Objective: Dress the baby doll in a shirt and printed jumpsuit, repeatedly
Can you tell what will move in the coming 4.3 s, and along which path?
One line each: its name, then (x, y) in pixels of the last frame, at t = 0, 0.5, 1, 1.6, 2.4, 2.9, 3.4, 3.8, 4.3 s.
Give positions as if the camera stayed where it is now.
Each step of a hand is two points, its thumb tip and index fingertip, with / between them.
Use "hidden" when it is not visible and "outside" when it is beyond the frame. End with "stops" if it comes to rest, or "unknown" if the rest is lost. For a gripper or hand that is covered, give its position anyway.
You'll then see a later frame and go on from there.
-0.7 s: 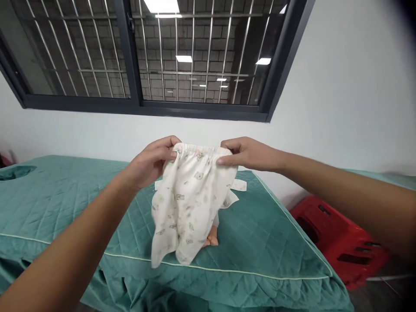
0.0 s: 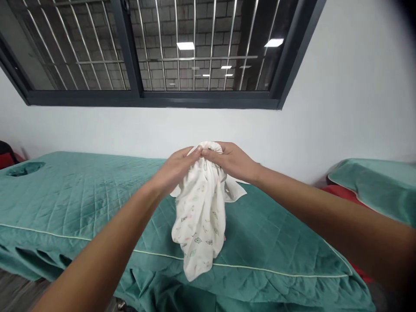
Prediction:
white printed baby pants: (202, 208) (201, 211) (208, 214) (216, 214) (214, 217) (211, 253) (206, 241) (209, 219) (212, 208)
left hand: (204, 147)/(208, 155) (197, 167)/(198, 166) (223, 191)/(225, 188) (217, 198)/(221, 191) (220, 202)/(227, 202) (226, 230)/(222, 229) (224, 219)/(227, 217) (220, 187)/(220, 190) (227, 181)/(221, 184)
right hand: (201, 152)/(200, 160) (208, 199)/(208, 196) (219, 168)/(215, 174) (223, 171)/(214, 173) (231, 183)/(222, 180) (223, 236)/(219, 227) (228, 227)/(225, 219) (230, 205)/(226, 203) unknown

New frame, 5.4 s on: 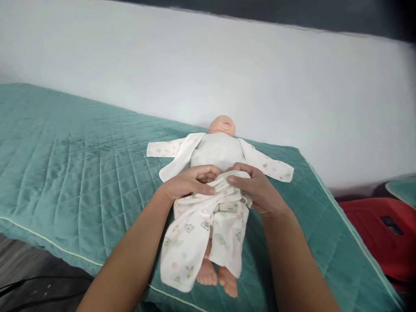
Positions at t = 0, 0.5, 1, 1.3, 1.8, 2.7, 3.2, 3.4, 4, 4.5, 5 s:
white printed baby pants: (208, 227) (202, 223) (209, 229) (208, 228) (209, 223) (214, 225) (219, 258) (224, 265) (214, 274) (219, 268) (220, 260)
left hand: (217, 191)/(220, 181) (211, 181)/(209, 175) (222, 204)/(220, 193) (209, 181)/(213, 180) (212, 198)/(215, 187) (217, 196)/(215, 181) (222, 238)/(225, 234) (232, 300)/(233, 270) (191, 306)/(189, 288) (201, 276)/(195, 278) (186, 237)/(189, 235)
right hand: (225, 177)/(231, 179) (212, 194)/(213, 189) (226, 177)/(219, 177) (212, 204)/(205, 187) (219, 182)/(210, 171) (213, 188)/(205, 182) (207, 214)/(202, 207) (206, 220)/(208, 216) (211, 225)/(208, 220) (214, 221)/(210, 221) (214, 220)/(210, 219)

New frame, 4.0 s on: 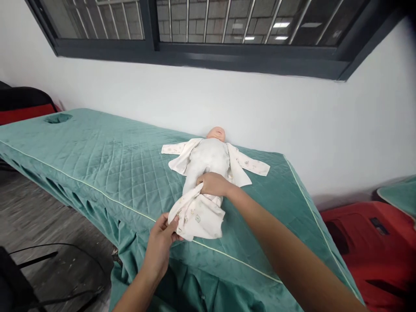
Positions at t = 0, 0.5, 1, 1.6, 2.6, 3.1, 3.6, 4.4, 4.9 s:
white printed baby pants: (197, 215) (201, 212) (201, 206) (199, 192) (204, 188) stops
left hand: (180, 216)/(181, 217) (188, 206)/(185, 212) (182, 190)/(184, 193) (188, 170)/(189, 168) (191, 166)/(193, 165) (213, 164)/(210, 166) (192, 150)/(188, 155) (201, 158)/(200, 158) (192, 150)/(191, 155)
right hand: (199, 192)/(198, 190) (201, 189)/(199, 190) (200, 184)/(198, 185) (199, 175)/(196, 175) (224, 160)/(223, 159) (218, 163)/(219, 160) (218, 163)/(218, 163) (216, 160)/(217, 161) (220, 159)/(220, 162)

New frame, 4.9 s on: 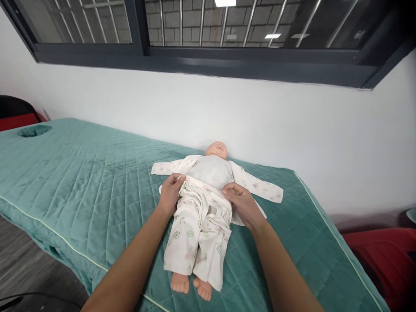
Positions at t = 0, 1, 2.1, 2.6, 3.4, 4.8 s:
left hand: (186, 176)/(185, 180) (193, 184)/(189, 189) (187, 190)/(186, 186) (190, 187)/(188, 183) (191, 187)/(193, 187) (189, 185)/(189, 177)
right hand: (223, 190)/(223, 192) (233, 203)/(235, 201) unknown

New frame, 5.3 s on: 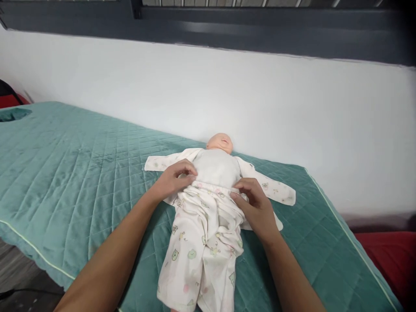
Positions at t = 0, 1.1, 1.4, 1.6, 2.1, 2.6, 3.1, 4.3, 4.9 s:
white printed baby pants: (203, 241) (203, 229) (204, 232) (206, 233) (204, 230) (204, 230) (206, 230) stops
left hand: (194, 176)/(195, 175) (199, 161)/(192, 166) (198, 168)/(192, 174) (195, 173)/(191, 176) (197, 164)/(193, 167) (189, 181)/(192, 177) (196, 175)/(202, 174) (199, 181)/(207, 174) (204, 175)/(207, 171)
right hand: (237, 191)/(237, 189) (228, 167)/(233, 172) (243, 168)/(246, 175) (245, 170)/(249, 175) (236, 180)/(237, 178) (239, 190)/(237, 184) (234, 187)/(230, 178) (235, 189)/(227, 182) (233, 186)/(230, 179)

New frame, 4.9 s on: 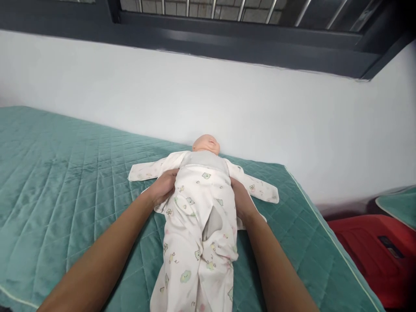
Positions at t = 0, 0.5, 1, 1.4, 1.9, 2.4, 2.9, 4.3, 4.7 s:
white printed baby pants: (199, 234) (201, 236) (201, 238) (199, 236) (198, 235) (197, 237) (196, 236) (199, 222) (197, 230)
left hand: (192, 180)/(195, 175) (194, 182)/(197, 174) (194, 180)/(197, 178) (184, 180)/(188, 175) (180, 168)/(182, 167) (195, 176)/(195, 172) (194, 171)/(189, 173) (189, 154)/(187, 158) (184, 165)/(193, 161)
right hand: (221, 188)/(217, 181) (220, 188)/(215, 182) (219, 186)/(214, 180) (223, 185)/(216, 181) (225, 173)/(226, 174) (212, 178)/(214, 174) (209, 171)/(212, 177) (216, 159)/(219, 167) (219, 169)/(211, 163)

